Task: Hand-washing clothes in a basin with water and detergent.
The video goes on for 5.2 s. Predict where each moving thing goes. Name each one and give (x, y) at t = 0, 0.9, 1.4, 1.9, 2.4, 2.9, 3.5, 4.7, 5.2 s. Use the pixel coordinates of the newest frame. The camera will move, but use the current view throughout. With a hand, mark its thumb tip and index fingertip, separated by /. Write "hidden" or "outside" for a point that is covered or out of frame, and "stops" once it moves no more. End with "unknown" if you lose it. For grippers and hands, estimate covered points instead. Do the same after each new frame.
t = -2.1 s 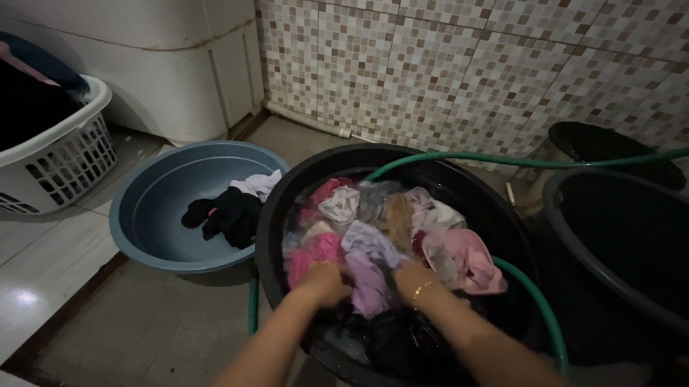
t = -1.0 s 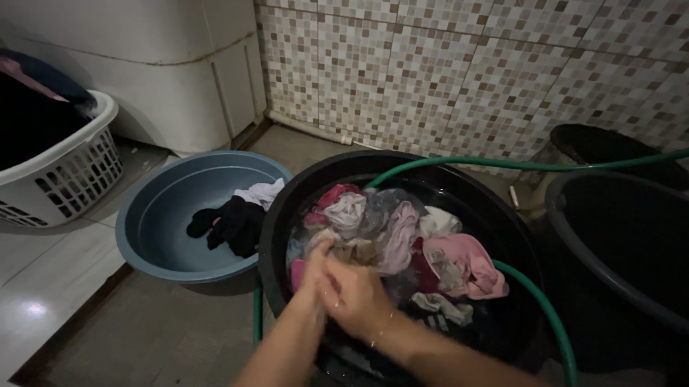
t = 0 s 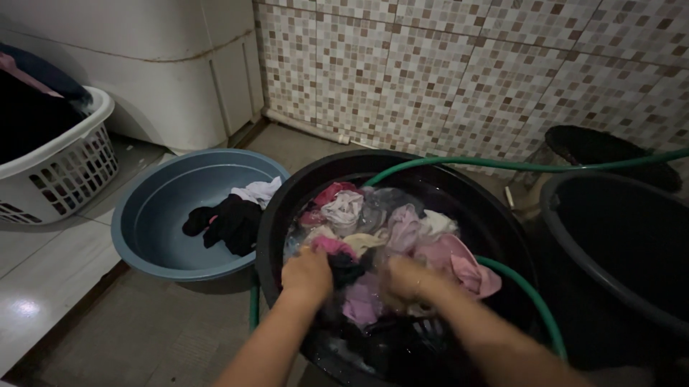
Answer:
small lavender garment: (421, 202) (452, 206) (391, 251) (398, 226) (391, 246) (385, 265) (311, 285) (372, 265) (377, 236)
tan-brown garment: (393, 239) (344, 278) (344, 270) (352, 262) (362, 264) (352, 277) (358, 279) (358, 279) (348, 272)
left hand: (322, 271)/(316, 250) (303, 216)/(301, 225) (325, 232)/(319, 227) (331, 241)/(319, 224) (350, 301)/(348, 296) (337, 276)/(326, 259) (335, 239)/(350, 244) (337, 256)/(331, 242) (345, 238)/(351, 238)
right hand: (388, 282)/(388, 279) (441, 165)/(437, 162) (377, 292)/(370, 277) (409, 219)/(406, 197) (364, 288)/(370, 260) (380, 230)/(388, 221) (291, 295)/(302, 285) (397, 263)/(395, 254) (370, 210)/(363, 216)

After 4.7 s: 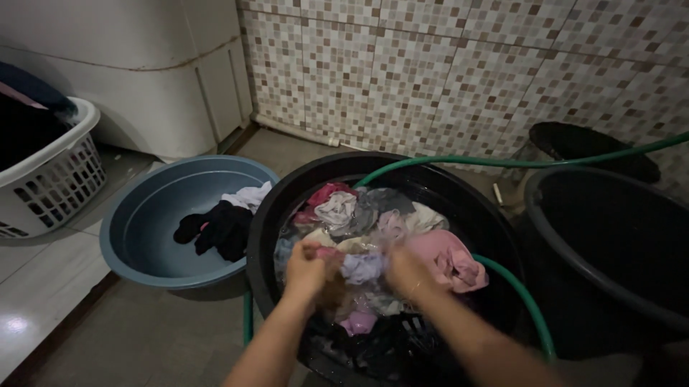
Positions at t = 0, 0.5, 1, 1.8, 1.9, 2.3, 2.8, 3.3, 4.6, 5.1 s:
small lavender garment: (363, 267) (364, 239) (364, 241) (336, 271) (333, 274) (209, 228) (203, 259) stops
tan-brown garment: (332, 292) (336, 275) (301, 273) (301, 273) (308, 279) (328, 295) (343, 296) (336, 265) hidden (347, 271)
left hand: (328, 260)/(322, 247) (335, 241)/(342, 241) (375, 227)/(370, 220) (342, 224)/(346, 238) (315, 219)/(323, 233) (269, 214)/(229, 196) (322, 264)/(321, 256) (303, 215)/(302, 215) (338, 257)/(352, 255) (331, 246)/(345, 245)
right hand: (388, 264)/(387, 255) (357, 213)/(352, 219) (391, 198)/(355, 208) (356, 239)/(343, 248) (341, 243)/(338, 244) (347, 292)/(344, 286) (353, 295)/(349, 282) (377, 258)/(375, 245) (331, 255)/(343, 266) (345, 237)/(348, 236)

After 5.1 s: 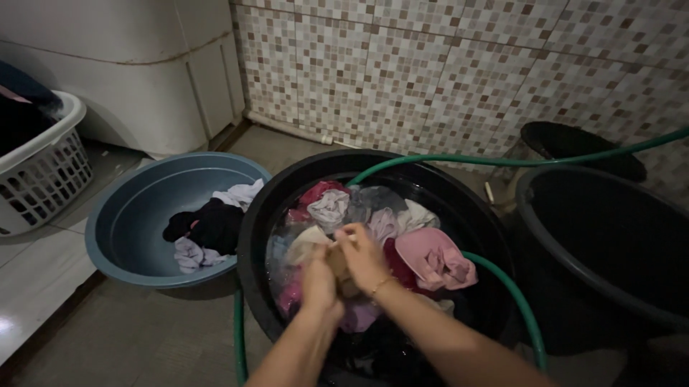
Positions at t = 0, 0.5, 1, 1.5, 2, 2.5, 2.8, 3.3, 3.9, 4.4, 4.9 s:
tan-brown garment: (341, 269) (340, 265) (340, 262) (339, 259) (348, 232) (341, 262) (344, 261) (337, 263) (328, 264) (199, 182) (211, 239)
bright pink garment: (292, 290) (292, 290) (292, 290) (292, 290) (292, 290) (292, 290) (292, 290) (292, 290) (292, 290) (292, 290) (329, 274)
small pale grey garment: hidden hidden hidden hidden hidden hidden hidden hidden hidden (347, 237) (367, 226)
left hand: (325, 244)/(339, 244) (307, 237)/(319, 246) (317, 244)/(330, 245) (339, 266)/(320, 249) (355, 263)/(350, 236) (316, 210)/(321, 222) (332, 223)/(317, 202) (359, 211)/(354, 217) (318, 215)/(321, 223) (204, 174)/(160, 164) (322, 286)/(318, 253)
right hand: (339, 235)/(342, 234) (307, 263)/(314, 260) (314, 254)/(325, 258) (361, 246)/(368, 234) (355, 205)/(345, 209) (358, 238)/(331, 247) (358, 215)/(315, 233) (363, 207)/(315, 227) (327, 239)/(331, 237) (336, 245)/(336, 215) (372, 194)/(368, 193)

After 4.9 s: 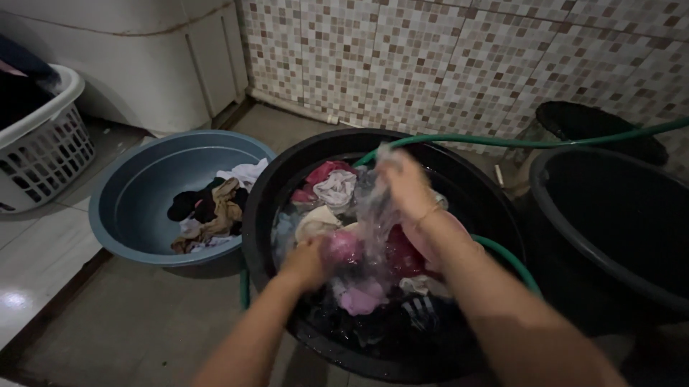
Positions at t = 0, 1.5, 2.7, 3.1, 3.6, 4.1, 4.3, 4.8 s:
bright pink garment: (341, 249) (343, 208) (355, 225) (351, 205) (351, 186) (327, 219) (326, 222) (338, 206)
small pale grey garment: (376, 204) (376, 258) stops
left hand: (329, 264)/(324, 231) (299, 184)/(297, 182) (330, 271)/(325, 256) (338, 172)/(339, 179) (303, 178)/(295, 176) (321, 195)/(315, 187) (323, 201)/(316, 189) (328, 180)/(329, 176)
right hand: (381, 172)/(377, 170) (375, 196)/(375, 189) (367, 270)/(354, 247) (364, 237)/(361, 213) (383, 155)/(381, 152) (358, 247)/(359, 213) (340, 247)/(347, 234) (360, 189)/(354, 164)

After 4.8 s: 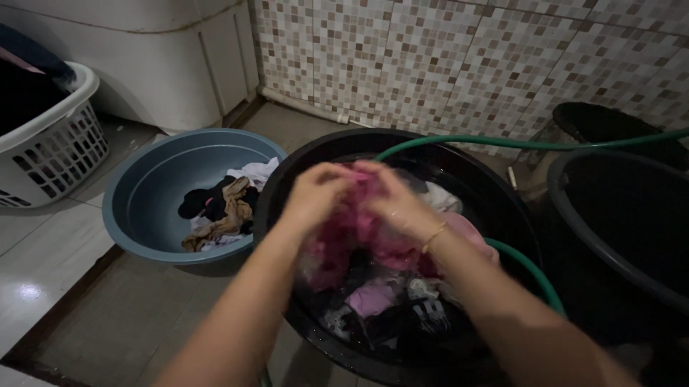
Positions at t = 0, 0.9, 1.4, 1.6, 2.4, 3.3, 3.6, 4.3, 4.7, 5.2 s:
bright pink garment: (353, 220) (375, 229) (382, 243) (359, 221) (342, 249) (352, 242) (373, 226) (393, 216) (362, 237) (221, 139)
small pale grey garment: (386, 264) (386, 264) hidden hidden hidden hidden hidden hidden hidden (380, 229)
left hand: (338, 183)/(339, 179) (340, 229)/(332, 211) (344, 259)/(342, 250) (341, 218)/(342, 209) (343, 224)/(356, 224) (332, 209)/(351, 216) (364, 201)/(375, 199) (398, 175)/(390, 190) (347, 196)/(351, 213) (236, 149)/(188, 132)
right hand: (371, 193)/(365, 167) (419, 204)/(418, 178) (373, 277)/(362, 257) (376, 229)/(368, 216) (342, 227)/(350, 231) (350, 205)/(362, 218) (383, 191)/(378, 184) (393, 179)/(364, 207) (362, 222)/(360, 236) (386, 227)/(385, 205)

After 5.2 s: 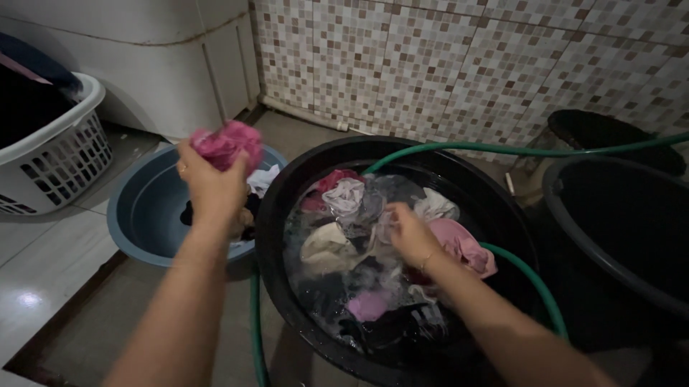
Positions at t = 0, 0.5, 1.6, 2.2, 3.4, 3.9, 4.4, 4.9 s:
bright pink garment: (228, 146) (201, 237) stops
small pale grey garment: (382, 233) (387, 227) (377, 253) (370, 254) (358, 254) (385, 247) (370, 257) (370, 231)
left hand: (243, 156)/(197, 139) (325, 240)/(329, 223) (329, 240)/(325, 230) (335, 251)/(327, 239) (354, 230)/(366, 235) (380, 235)/(385, 250) (339, 251)/(335, 242) (359, 221)/(372, 214)
right hand: (388, 231)/(387, 209) (390, 183)/(391, 181) (409, 288)/(408, 278) (386, 274)/(372, 254) (347, 223)/(353, 231) (385, 220)/(395, 221) (375, 278)/(374, 276) (373, 211)/(368, 216)

